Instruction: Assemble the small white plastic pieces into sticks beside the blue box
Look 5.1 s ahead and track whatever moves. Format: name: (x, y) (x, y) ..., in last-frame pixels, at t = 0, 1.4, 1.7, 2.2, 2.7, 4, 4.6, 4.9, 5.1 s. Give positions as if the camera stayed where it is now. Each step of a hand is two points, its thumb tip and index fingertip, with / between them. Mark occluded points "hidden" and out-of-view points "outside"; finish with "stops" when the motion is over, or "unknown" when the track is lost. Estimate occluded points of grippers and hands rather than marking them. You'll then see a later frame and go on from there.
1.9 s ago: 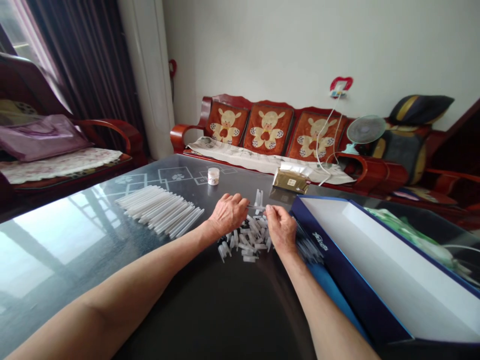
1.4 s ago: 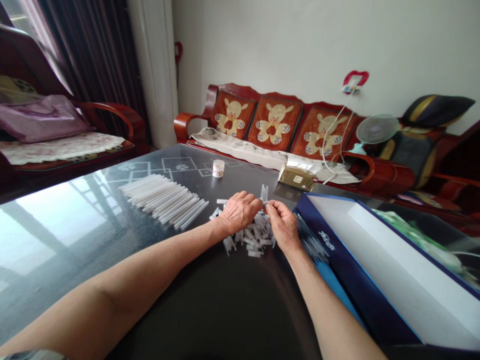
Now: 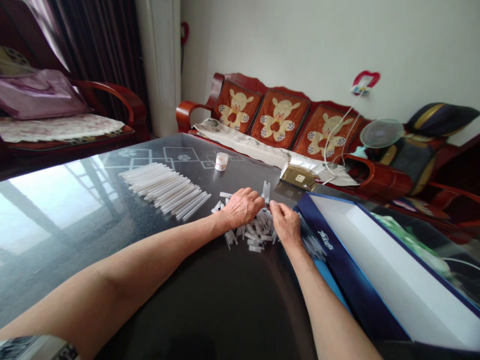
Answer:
translucent white pen barrel: (227, 196) (226, 194) (227, 195) (221, 195) (220, 193) (281, 189) (277, 201) stops
left hand: (260, 205)/(257, 207) (259, 204)/(256, 205) (261, 205)/(256, 206) (264, 204)/(259, 201) (263, 204)/(255, 203) (271, 186)/(273, 181) (271, 204)/(266, 205) (267, 205)/(265, 205) (265, 205)/(266, 206)
right hand: (273, 202)/(269, 207) (273, 204)/(271, 205) (272, 206)/(269, 204) (287, 202)/(283, 203) (265, 208)/(260, 202) (301, 200)/(295, 200) (288, 200)/(289, 199) (289, 198)/(286, 198) (285, 198)/(282, 202)

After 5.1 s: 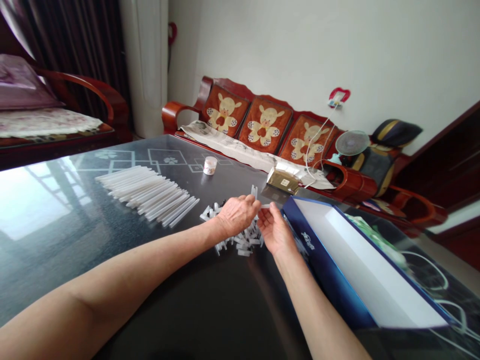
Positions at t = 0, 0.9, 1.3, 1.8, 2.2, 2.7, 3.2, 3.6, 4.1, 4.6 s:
translucent white pen barrel: (263, 206) (264, 207) (267, 206) (264, 206) (262, 208) (244, 193) (216, 178) hidden hidden hidden
left hand: (253, 209)/(253, 210) (267, 207)/(263, 216) (259, 210)/(256, 211) (262, 210)/(257, 213) (259, 205)/(257, 215) (245, 195)/(243, 200) (210, 181)/(209, 181) (164, 177)/(161, 178) (249, 194)/(247, 190) (243, 199)/(246, 194)
right hand: (272, 202)/(269, 207) (276, 199)/(273, 201) (274, 201)/(271, 205) (270, 203)/(271, 202) (287, 199)/(287, 196) (260, 217)/(258, 217) stops

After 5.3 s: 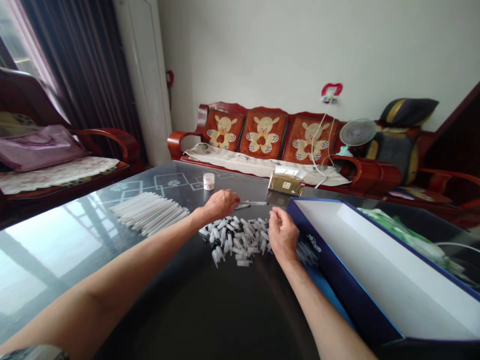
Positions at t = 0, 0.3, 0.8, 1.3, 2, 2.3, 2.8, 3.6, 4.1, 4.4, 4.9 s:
translucent white pen barrel: (253, 203) (251, 210) (212, 211) (209, 211) (210, 213) (210, 212) (209, 213) (208, 211) (209, 216) (203, 213) (203, 211)
left hand: (236, 202)/(238, 203) (234, 209)/(236, 208) (248, 218)/(245, 217) (249, 219)/(241, 219) (249, 220)/(241, 221) (249, 220)/(241, 220) (249, 220)/(241, 221) (245, 219)/(238, 219) (246, 222)/(247, 218) (244, 217)/(239, 217) (240, 216)/(242, 212)
right hand: (273, 213)/(271, 209) (268, 210)/(265, 211) (256, 213)/(253, 217) (254, 214)/(252, 217) (254, 215)/(253, 221) (254, 215)/(254, 214) (252, 218)/(253, 214) (254, 225)/(254, 228) (255, 219)/(254, 219) (264, 216)/(264, 208) (264, 220)/(260, 219)

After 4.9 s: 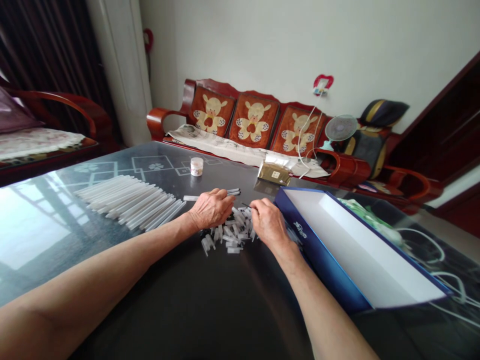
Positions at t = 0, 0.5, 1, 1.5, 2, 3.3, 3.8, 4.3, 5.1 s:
translucent white pen barrel: (191, 198) (196, 199) (245, 190) (245, 201) (244, 202) (225, 186) hidden hidden hidden
left hand: (232, 204)/(233, 200) (229, 199)/(237, 194) (238, 179)/(236, 177) (240, 204)/(235, 211) (237, 205)/(237, 206) (224, 188)/(225, 191) unknown
right hand: (256, 209)/(251, 208) (274, 209)/(271, 205) (261, 192)/(258, 199) (253, 198)/(257, 195) (249, 196)/(249, 202) (243, 214)/(240, 210) (241, 214)/(240, 209) (241, 214)/(240, 210) (237, 213)/(233, 212)

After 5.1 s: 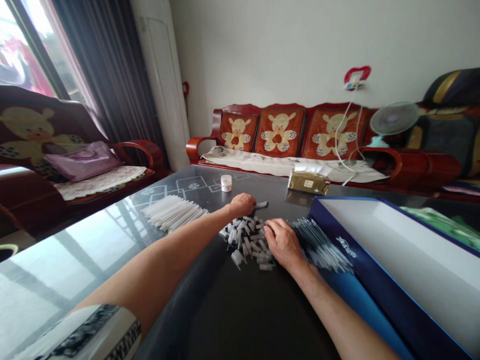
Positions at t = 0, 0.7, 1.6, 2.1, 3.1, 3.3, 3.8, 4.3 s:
translucent white pen barrel: (259, 206) (271, 211) (227, 213) (227, 214) (227, 215) (228, 214) (221, 208) (226, 210)
left hand: (250, 207)/(254, 206) (260, 210)/(258, 212) (271, 217)/(265, 219) (272, 219)/(264, 220) (272, 220)/(264, 221) (273, 220)/(265, 221) (266, 214)/(262, 212) (268, 219)/(269, 218)
right hand: (266, 226)/(262, 226) (290, 213)/(286, 211) (277, 215)/(277, 210) (277, 217)/(277, 213) (276, 217)/(277, 217) (280, 213)/(280, 217) (275, 221)/(276, 218) (273, 218)/(273, 218)

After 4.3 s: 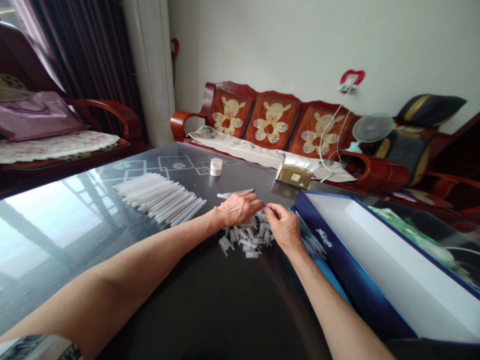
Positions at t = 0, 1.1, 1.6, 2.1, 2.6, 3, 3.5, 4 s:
translucent white pen barrel: (223, 196) (215, 192) (222, 189) (252, 187) (260, 171) (273, 201) stops
thin dark pen refill: (265, 205) (285, 210) hidden hidden hidden hidden hidden hidden
left hand: (260, 208)/(260, 207) (250, 198)/(256, 191) (258, 201)/(262, 197) (267, 204)/(271, 195) (259, 179)/(263, 180) (267, 204)/(263, 205) (278, 204)/(269, 215) (272, 203)/(265, 205)
right hand: (265, 207)/(264, 207) (293, 215)/(288, 213) (281, 206)/(278, 204) (278, 198)/(278, 199) (267, 201)/(266, 202) (279, 194)/(278, 200) (282, 196)/(280, 199) (287, 192)/(280, 200)

